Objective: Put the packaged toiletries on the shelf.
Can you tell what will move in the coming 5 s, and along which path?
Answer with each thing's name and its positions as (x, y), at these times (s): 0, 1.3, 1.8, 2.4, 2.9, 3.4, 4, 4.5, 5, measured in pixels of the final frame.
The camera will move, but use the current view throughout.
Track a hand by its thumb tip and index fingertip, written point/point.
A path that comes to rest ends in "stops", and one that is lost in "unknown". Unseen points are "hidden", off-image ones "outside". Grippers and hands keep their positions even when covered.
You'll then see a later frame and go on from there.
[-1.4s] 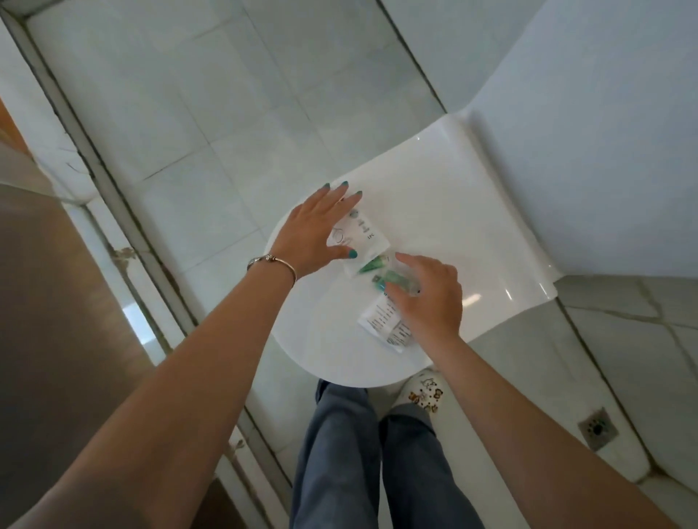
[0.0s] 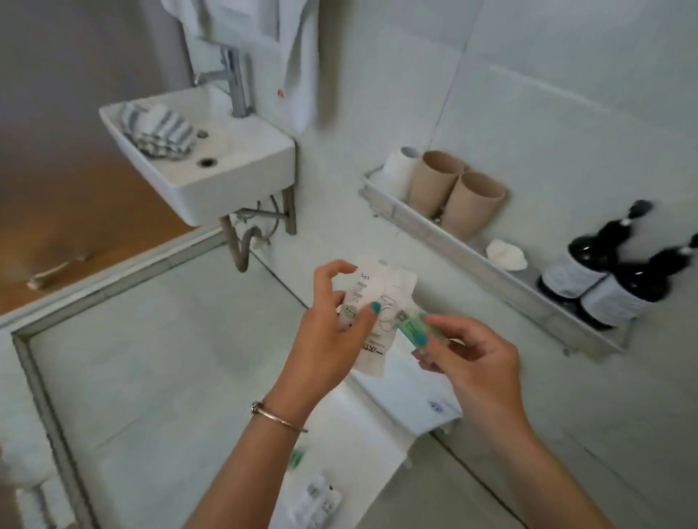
white printed sachet: (376, 314) (441, 251) (440, 256) (521, 267) (539, 282) (588, 294) (570, 316) (575, 316) (598, 312)
small green wrapped toiletry: (413, 328) (507, 251) (506, 255) stops
left hand: (375, 306)/(357, 271) (447, 228)/(439, 214) (445, 232)/(440, 218) (523, 241)/(521, 219) (521, 267)/(524, 241) (564, 260)/(582, 237) (553, 276)/(558, 265) (550, 272)/(554, 255) (417, 347)/(425, 323)
right hand: (422, 339)/(426, 321) (508, 251)/(524, 242) (508, 256)/(524, 246) (524, 262)/(567, 236) (562, 276)/(603, 267) (627, 295)/(646, 295) (629, 325)/(646, 318) (626, 326)/(653, 313) (483, 392)/(507, 374)

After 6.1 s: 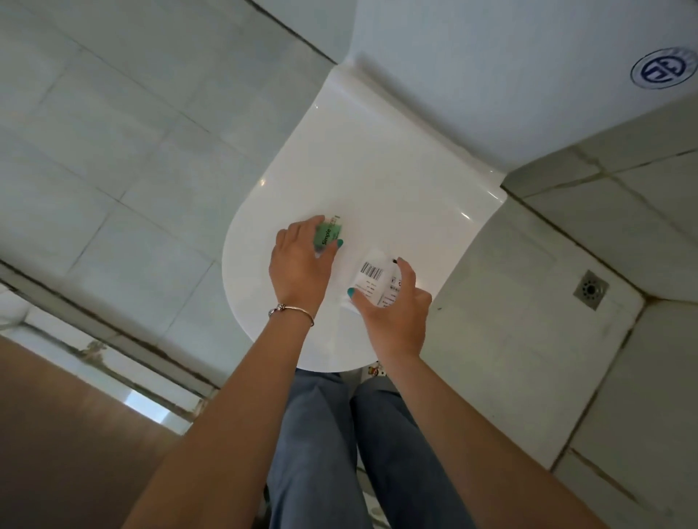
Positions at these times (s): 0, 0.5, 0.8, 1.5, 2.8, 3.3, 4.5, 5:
white printed sachet: (376, 281) (388, 279) (566, 148) hidden hidden hidden hidden hidden
small green wrapped toiletry: (327, 232) (343, 230) (388, 95) hidden hidden hidden hidden hidden
left hand: (335, 240)/(321, 219) (346, 235)/(339, 232) (393, 135)/(389, 120) unknown
right hand: (352, 288)/(398, 258) (378, 284)/(400, 251) (460, 197)/(533, 129) unknown

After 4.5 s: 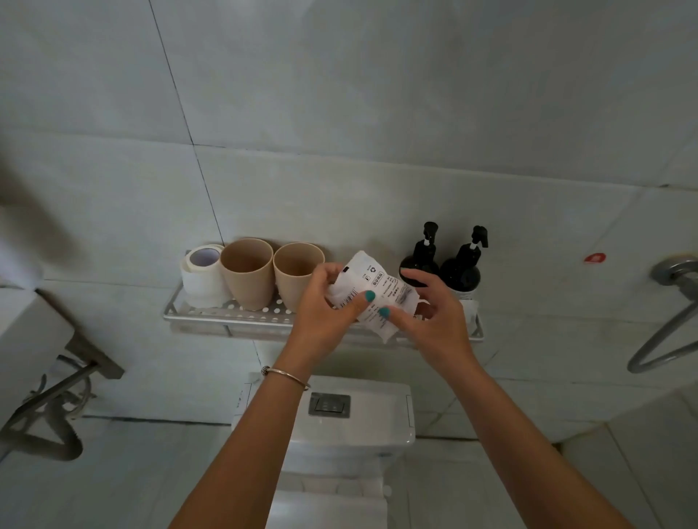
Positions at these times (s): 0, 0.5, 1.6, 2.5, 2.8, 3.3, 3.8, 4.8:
white printed sachet: (373, 294) (360, 295) (372, 311) (368, 288) (378, 288) (379, 289) (372, 312) (384, 302)
left hand: (370, 293)/(350, 271) (349, 299)/(340, 276) (358, 313)/(355, 289) (366, 309)/(365, 283) (363, 325)/(380, 291) (354, 284)/(346, 255) (350, 310)/(345, 300) (363, 298)/(363, 279)
right hand: (384, 310)/(403, 271) (381, 301)/(380, 274) (386, 317)/(391, 288) (358, 310)/(377, 272) (367, 314)/(385, 267) (390, 298)/(390, 266) (388, 313)/(386, 293) (401, 301)/(396, 283)

